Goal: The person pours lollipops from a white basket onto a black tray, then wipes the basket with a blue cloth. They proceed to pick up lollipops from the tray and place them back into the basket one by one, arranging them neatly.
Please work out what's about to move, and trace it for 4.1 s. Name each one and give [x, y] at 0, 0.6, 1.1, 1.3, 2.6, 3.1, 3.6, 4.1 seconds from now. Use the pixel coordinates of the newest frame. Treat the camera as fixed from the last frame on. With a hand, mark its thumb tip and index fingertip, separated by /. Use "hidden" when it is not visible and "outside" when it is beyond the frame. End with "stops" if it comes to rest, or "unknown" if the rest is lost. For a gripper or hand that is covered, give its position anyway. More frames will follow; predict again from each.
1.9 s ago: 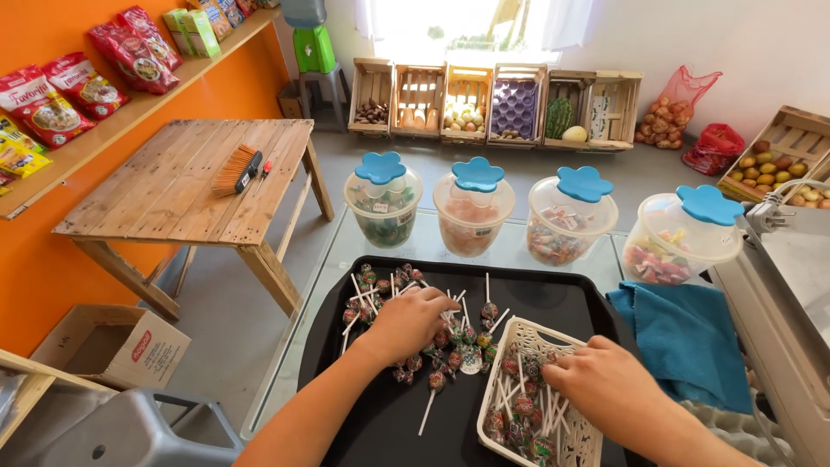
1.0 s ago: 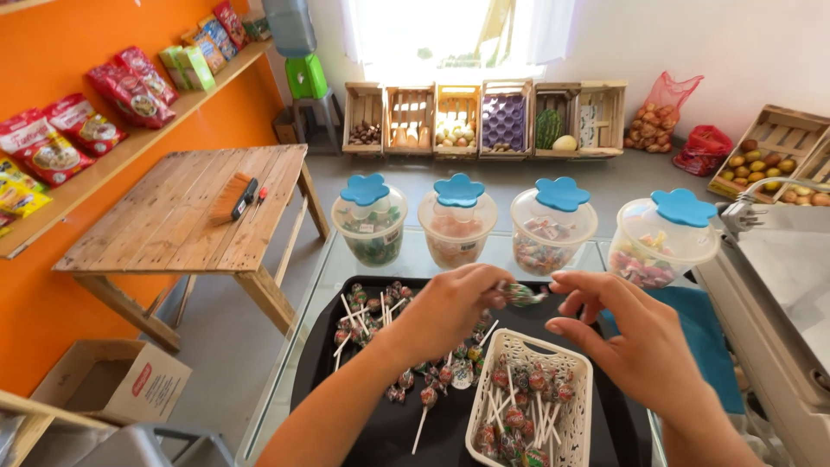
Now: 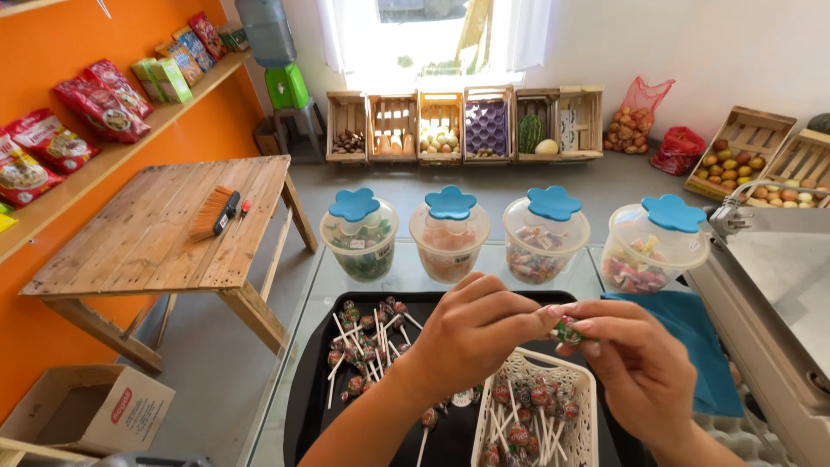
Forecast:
green wrapped lollipop: [567, 332] [513, 373] hidden hidden hidden hidden hidden hidden
red and green wrapped lollipop: hidden hidden [516, 310] [543, 326] [558, 376] hidden hidden hidden
red wrapped lollipop: [429, 418] [429, 418] [429, 418] [429, 418] [429, 418] [429, 418] [429, 418] [433, 436]
left hand: [549, 324]/[552, 320] [487, 284]/[476, 276] [497, 301]/[486, 288] [508, 309]/[497, 294] [561, 443]/[538, 449] [479, 371]/[502, 365] [435, 323]/[446, 319] [440, 414]/[443, 417]
right hand: [597, 340]/[588, 325] [512, 369]/[514, 363] [531, 355]/[537, 313] [546, 361]/[563, 318] [551, 342]/[565, 376] [544, 370]/[539, 370] [520, 372]/[539, 365] [536, 392]/[545, 361]

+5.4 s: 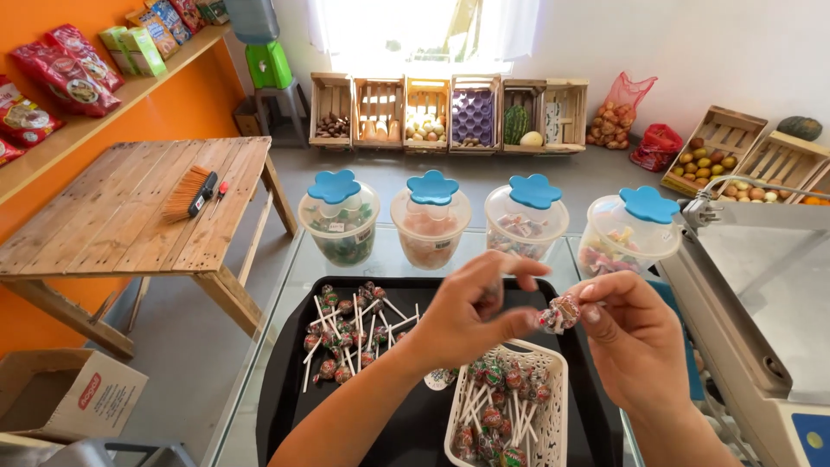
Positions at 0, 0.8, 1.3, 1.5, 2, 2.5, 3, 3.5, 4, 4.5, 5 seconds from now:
red wrapped lollipop: [563, 311] [521, 304] [527, 332] [538, 355] hidden hidden hidden hidden hidden hidden hidden
red wrapped lollipop: hidden [525, 327] [494, 309] [474, 295] [444, 261] [450, 266] [497, 275] [517, 324] [534, 312] [527, 401] hidden
left hand: [531, 313]/[542, 280] [535, 307]/[530, 309] [536, 352]/[499, 309] [511, 367]/[483, 287] [488, 293]/[465, 254] [460, 279]/[470, 255] [483, 297]/[501, 284] [518, 341]/[523, 273] [517, 313]/[513, 314] [482, 384]/[486, 342] [471, 355]/[478, 316]
right hand: [584, 310]/[585, 298] [559, 313]/[557, 312] [586, 353]/[588, 352] [597, 368]/[583, 379] [531, 440]/[539, 444] [533, 447]/[518, 456] [518, 394]/[516, 393] [534, 319]/[522, 317] [555, 308]/[553, 308] [532, 391]/[534, 398] [495, 430]/[505, 444]

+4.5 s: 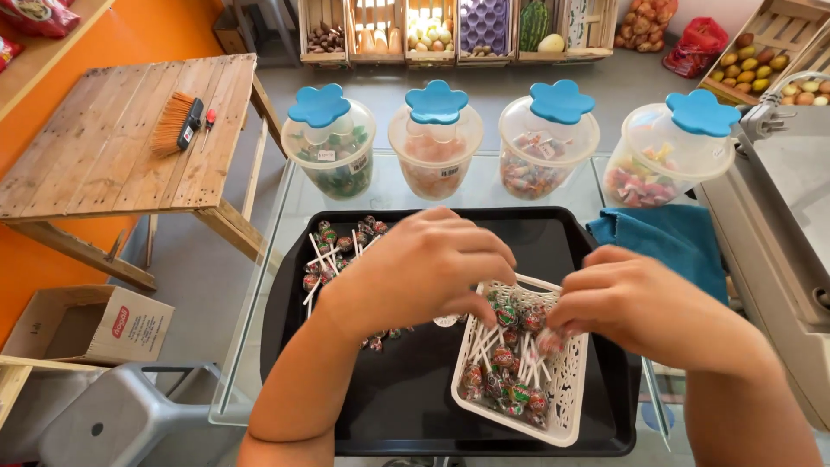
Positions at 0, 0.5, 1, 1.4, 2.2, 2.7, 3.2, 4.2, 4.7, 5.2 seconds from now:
red wrapped lollipop: hidden hidden hidden hidden [574, 240] [568, 218] [636, 208] [592, 242] [559, 295] hidden
red wrapped lollipop: hidden hidden hidden hidden [540, 201] [538, 226] [460, 154] [575, 262] [566, 243] [558, 223]
red and green wrapped lollipop: hidden hidden hidden hidden [560, 155] [539, 165] [465, 93] [582, 211] [468, 99] [487, 163]
left hand: [502, 327]/[508, 281] [489, 295]/[498, 252] [440, 316]/[433, 271] [430, 273]/[432, 262] [569, 207]/[568, 188] [567, 235]/[552, 211] [488, 167]/[489, 165] [586, 213]/[574, 237] [500, 190]/[492, 161] [494, 188]/[503, 131]
right hand: [557, 330]/[558, 336] [512, 363]/[522, 377] [550, 376]/[537, 344] [567, 360]/[544, 320] [561, 259]/[573, 220] [571, 250]/[575, 215] [649, 223]/[661, 206] [610, 239]/[605, 226] [566, 333]/[568, 317] [538, 361]/[484, 351]

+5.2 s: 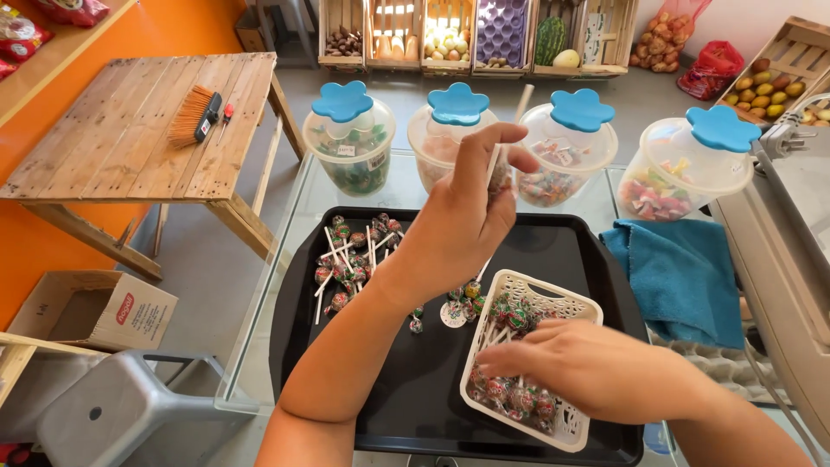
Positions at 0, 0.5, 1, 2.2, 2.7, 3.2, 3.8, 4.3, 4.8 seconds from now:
red wrapped lollipop: [569, 232] [562, 212] [559, 231] [590, 294] hidden hidden hidden hidden hidden
red and green wrapped lollipop: [501, 169] [601, 174] [580, 185] [492, 213] [509, 175] [533, 208] [578, 249] [588, 276] [624, 300]
left hand: [506, 194]/[519, 138] [589, 224]/[598, 226] [600, 246]/[589, 240] [535, 228]/[526, 198] [497, 220]/[526, 170] [539, 223]/[562, 179] [578, 270]/[550, 224] [593, 294]/[563, 276] [519, 227]/[543, 245]
right hand: [540, 371]/[486, 358] [578, 282]/[614, 252] [591, 263]/[607, 252] [610, 320]/[606, 315] [582, 382]/[559, 402] [553, 390]/[551, 386] [588, 281]/[632, 265] [608, 285]/[603, 278] [654, 312]/[641, 310]

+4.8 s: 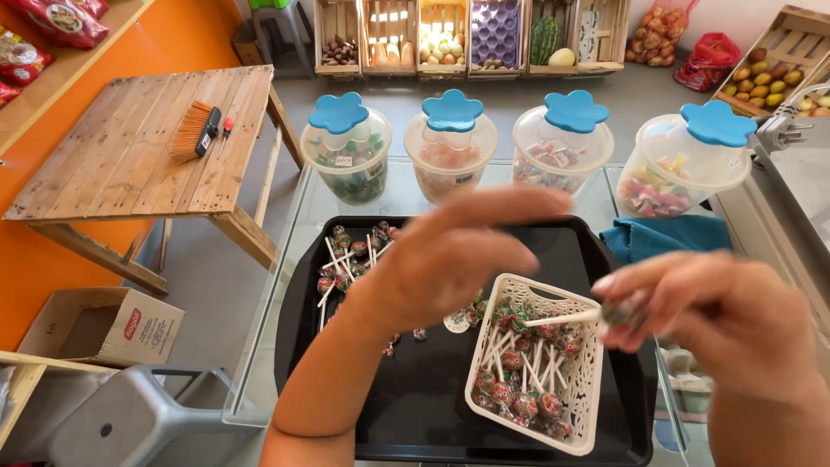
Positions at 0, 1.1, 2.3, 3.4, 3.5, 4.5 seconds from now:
green wrapped lollipop: hidden hidden [540, 242] [593, 256] [599, 270] [579, 346]
dark green wrapped lollipop: hidden hidden [491, 249] hidden hidden [473, 239]
left hand: [508, 244]/[532, 262] [452, 250]/[484, 249] [529, 269]/[536, 238] [585, 252]/[576, 265] [589, 262]/[578, 273] [494, 236]/[499, 185]
right hand: [650, 323]/[637, 321] [530, 415]/[474, 385] [586, 287]/[596, 228] [612, 269]/[618, 263] [616, 287]/[633, 284] [581, 329]/[586, 335]

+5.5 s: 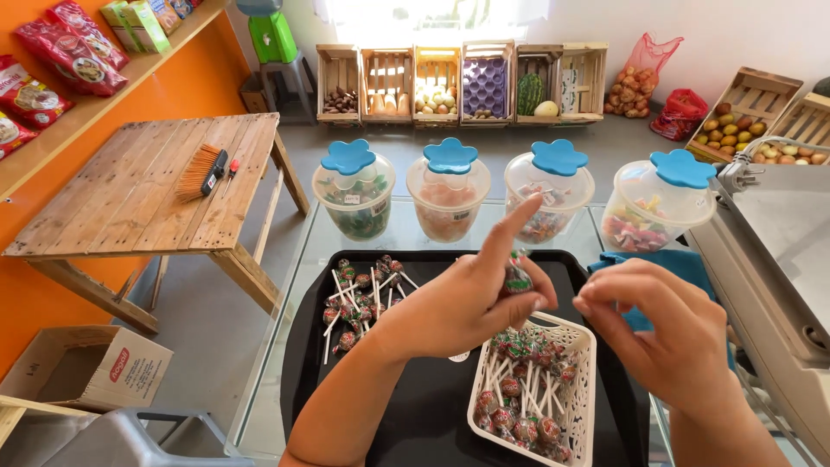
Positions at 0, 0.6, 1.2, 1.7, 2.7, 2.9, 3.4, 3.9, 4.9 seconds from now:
dark green wrapped lollipop: [516, 279] [534, 291] [537, 276] [567, 312] hidden hidden hidden hidden hidden
small bunch of wrapped lollipops: hidden hidden [395, 264] [395, 264] [409, 292] [400, 289] [427, 257] [525, 242] [566, 305]
left hand: [538, 300]/[544, 202] [549, 325]/[549, 200] [535, 278]/[547, 245] [559, 357]/[554, 262] [415, 302]/[420, 277] [402, 303]/[415, 275] [418, 263]/[425, 267] [503, 205]/[514, 216] [568, 313]/[584, 318]
right hand: [576, 304]/[586, 296] [548, 292]/[559, 286] [556, 281]/[556, 283] [595, 300]/[588, 308] [574, 366]/[548, 321] [570, 376]/[543, 316] [579, 375]/[554, 310] [550, 299]/[579, 251] [628, 257]/[606, 265]

